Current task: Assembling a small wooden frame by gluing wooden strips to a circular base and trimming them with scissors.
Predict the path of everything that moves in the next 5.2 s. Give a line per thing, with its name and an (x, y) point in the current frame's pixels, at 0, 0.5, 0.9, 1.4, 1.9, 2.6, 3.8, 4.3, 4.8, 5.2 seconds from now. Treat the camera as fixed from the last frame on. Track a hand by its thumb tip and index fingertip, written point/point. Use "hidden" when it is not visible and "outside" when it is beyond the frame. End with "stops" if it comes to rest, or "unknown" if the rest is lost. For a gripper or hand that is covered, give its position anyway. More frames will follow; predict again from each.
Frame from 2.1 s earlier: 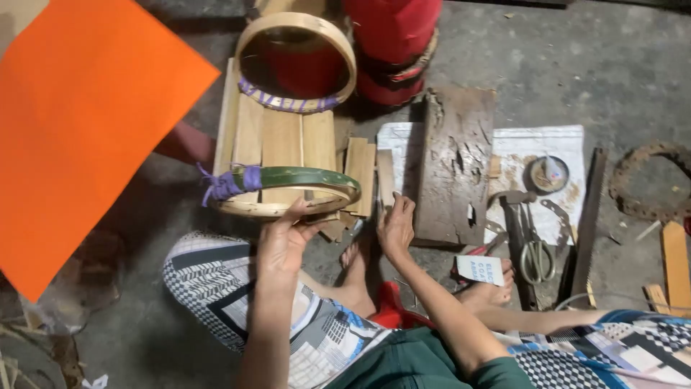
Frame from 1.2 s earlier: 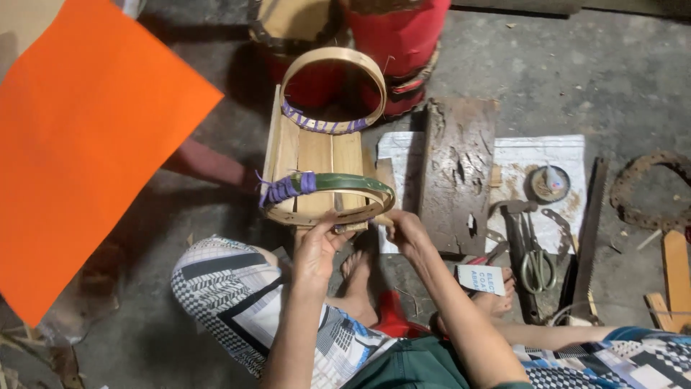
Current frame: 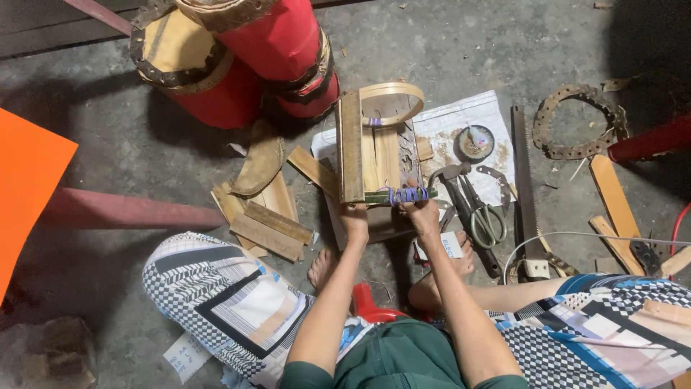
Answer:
left hand: (363, 197)/(348, 189) (365, 188)/(349, 176) (360, 197)/(351, 186) (359, 196)/(352, 184) (358, 193)/(350, 184) (355, 190)/(348, 186) (382, 212)/(379, 217) (388, 205)/(389, 208) (388, 197)/(388, 197) (391, 194)/(392, 191)
right hand: (398, 198)/(403, 191) (396, 207)/(397, 192) (395, 208)/(401, 190) (394, 205)/(399, 189) (396, 208)/(399, 191) (394, 204)/(398, 190) (396, 204)/(396, 190) (398, 206)/(399, 191) (398, 203)/(398, 191) (420, 194)/(426, 181)

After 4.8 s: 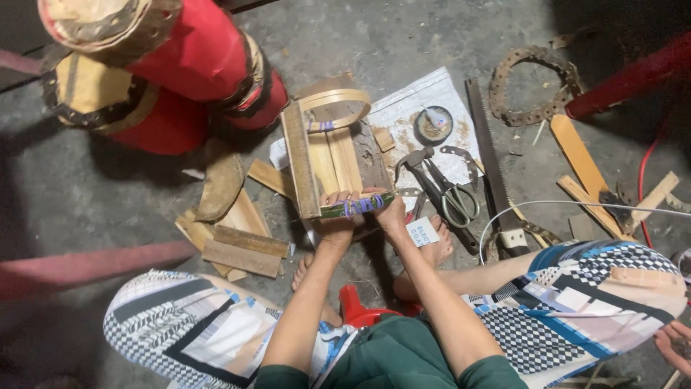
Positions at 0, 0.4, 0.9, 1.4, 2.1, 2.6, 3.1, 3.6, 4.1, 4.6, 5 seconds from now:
left hand: (357, 199)/(357, 199) (360, 195)/(360, 191) (354, 189)/(352, 203) (318, 190)/(327, 203) (314, 191)/(326, 203) (320, 194)/(328, 206) (359, 195)/(359, 198) (360, 194)/(359, 193) (360, 192)/(360, 186) stops
right hand: (368, 202)/(366, 190) (386, 192)/(390, 177) (575, 366)/(575, 337) (661, 349)/(653, 346) (669, 329)/(676, 315) (679, 338)/(674, 362) (446, 158)/(442, 155) (447, 117)/(447, 119) (442, 124)/(444, 123) (431, 129)/(433, 125) (431, 121)/(432, 121)

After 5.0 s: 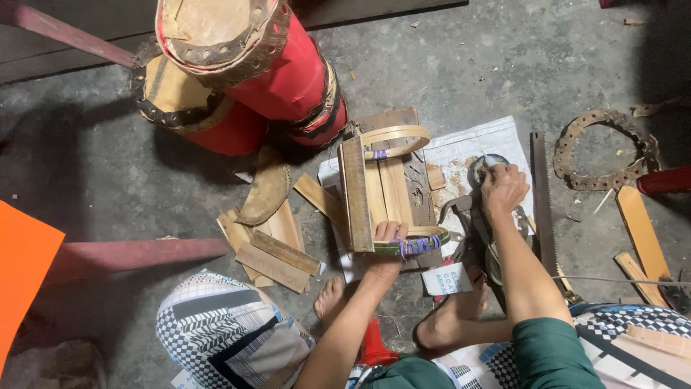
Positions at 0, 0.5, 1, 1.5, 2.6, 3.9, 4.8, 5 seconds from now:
wooden slat frame with bamboo hoops: (385, 190) (385, 186) (382, 181) (387, 181) (393, 179) (356, 169) (349, 170) (350, 171)
left hand: (405, 235)/(407, 228) (409, 237)/(406, 234) (406, 231)/(404, 231) (404, 225)/(404, 232) (406, 235)/(408, 238) (371, 223)/(376, 222) (372, 219)/(382, 222) (372, 220)/(382, 222)
right hand: (490, 172)/(491, 173) (468, 170)/(470, 169) (474, 225)/(479, 228) (416, 243)/(415, 243) (419, 237)/(418, 244) (441, 235)/(435, 226) (403, 228)/(414, 222) (425, 219)/(422, 216)

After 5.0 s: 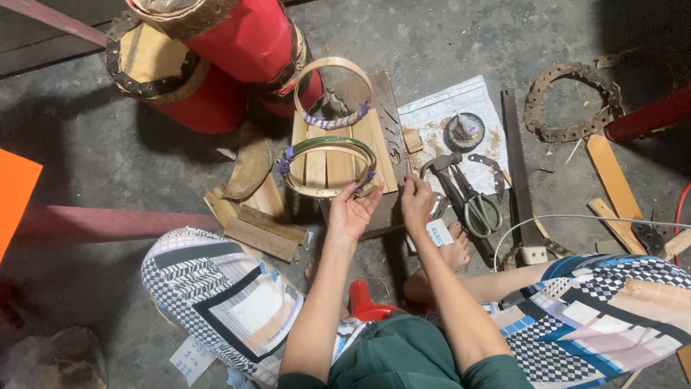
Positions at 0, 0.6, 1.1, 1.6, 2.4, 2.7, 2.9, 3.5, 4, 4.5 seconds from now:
wooden slat frame with bamboo hoops: (330, 135) (327, 147) (193, 178) (165, 178) (348, 159) (361, 142) (369, 147) (369, 152) (370, 150) (372, 147)
pale wooden strip: (377, 149) (377, 149) (340, 159) (290, 187) (294, 193) stops
yellow-brown wooden strip: (299, 173) (299, 173) (299, 173) (299, 173) (374, 161) (374, 154) (377, 159) stops
left hand: (355, 181)/(365, 184) (350, 200)/(361, 202) (231, 252)/(246, 243) (209, 244)/(221, 239) (356, 225)/(352, 221) (361, 198)/(358, 194) (364, 195)/(365, 196) (367, 211)/(361, 205) (367, 209)/(358, 204) (369, 206)/(356, 202)
right hand: (408, 180)/(405, 179) (404, 180)/(407, 176) (340, 202)/(364, 192) (319, 194)/(331, 175) (387, 188)/(395, 194) (403, 199)/(406, 202) (390, 208)/(396, 184) (396, 199)/(399, 189) (397, 198)/(399, 189) (407, 200)/(410, 197)

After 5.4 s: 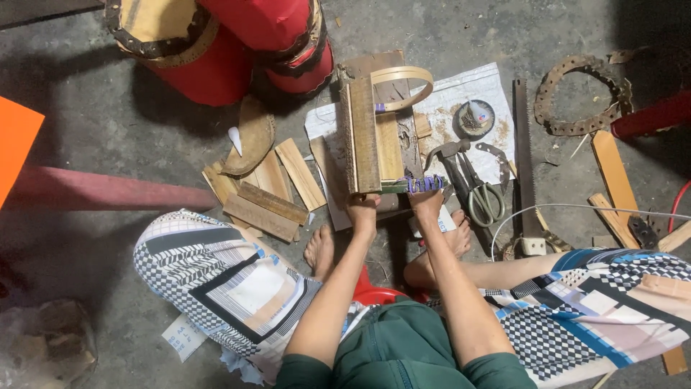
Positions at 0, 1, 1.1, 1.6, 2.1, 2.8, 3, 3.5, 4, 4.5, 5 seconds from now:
left hand: (375, 194)/(364, 192) (393, 192)/(396, 202) (392, 194)/(395, 205) (392, 194)/(395, 205) (392, 197)/(395, 207) (392, 193)/(395, 203) (391, 194)/(395, 203) (396, 188)/(398, 202) (397, 182)/(396, 199) (393, 184)/(397, 199) (396, 195)/(398, 206)
right hand: (409, 186)/(418, 187) (412, 184)/(416, 187) (413, 183)/(415, 186) (417, 197)/(421, 195) (420, 198)/(422, 198) (411, 190)/(410, 192) (412, 188)/(408, 191) (403, 185)/(404, 195) (404, 184)/(402, 184) (418, 200)/(417, 208) (496, 194)/(492, 189)

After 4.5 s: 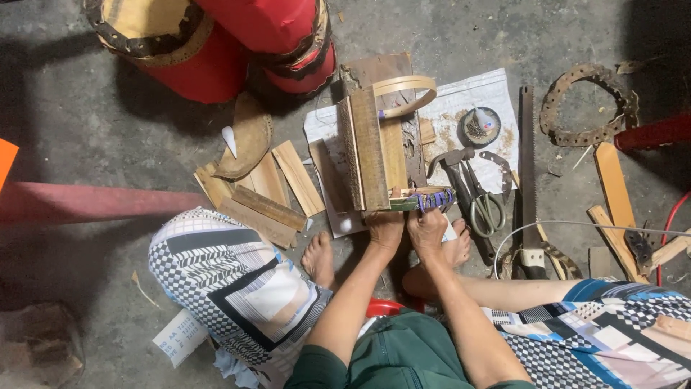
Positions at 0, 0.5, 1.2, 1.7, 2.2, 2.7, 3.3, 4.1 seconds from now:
red-handled pliers: hidden hidden hidden (431, 214) (443, 207) (463, 221) (419, 216) (417, 214)
white card with blue lettering: (447, 230) (447, 230) (447, 230) (415, 247) (399, 251) (399, 251) hidden hidden
left hand: (396, 196)/(400, 211) (397, 204)/(399, 216) (403, 201)/(402, 213) (397, 203)/(397, 214) (394, 209)/(393, 220) (395, 209)/(395, 219) (399, 205)/(398, 210) (400, 200)/(400, 209)
right hand: (418, 207)/(416, 215) (497, 203)/(493, 198) (444, 219)/(452, 217) (416, 237)/(417, 233) (432, 209)/(451, 207) (465, 202)/(451, 201) (414, 235)/(429, 219) (419, 238)/(437, 228)

